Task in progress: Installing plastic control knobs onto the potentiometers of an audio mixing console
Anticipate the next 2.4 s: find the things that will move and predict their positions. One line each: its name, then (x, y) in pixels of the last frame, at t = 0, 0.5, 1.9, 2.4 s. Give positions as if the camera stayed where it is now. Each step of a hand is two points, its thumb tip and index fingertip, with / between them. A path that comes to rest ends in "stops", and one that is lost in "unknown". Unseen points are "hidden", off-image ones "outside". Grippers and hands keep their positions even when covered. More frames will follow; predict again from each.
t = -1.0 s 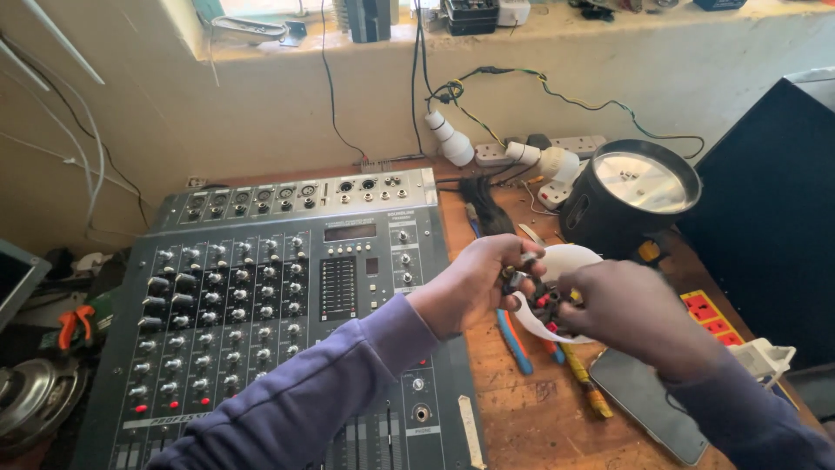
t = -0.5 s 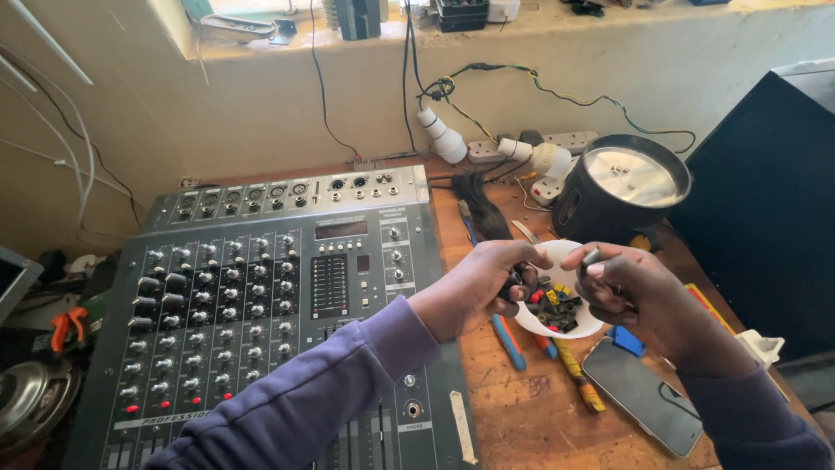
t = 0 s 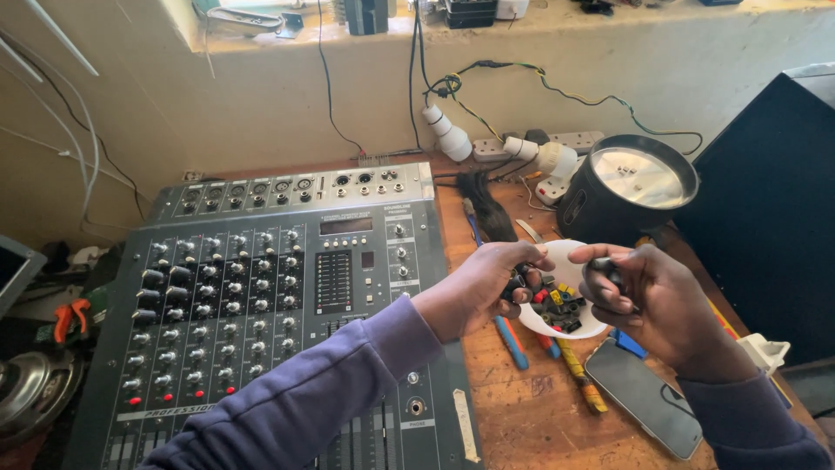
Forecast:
left hand: (540, 254)/(549, 268) (521, 258)/(538, 258) stops
right hand: (619, 262)/(577, 262) (588, 267)/(557, 263) (529, 298)/(533, 294) (549, 306)/(552, 305)

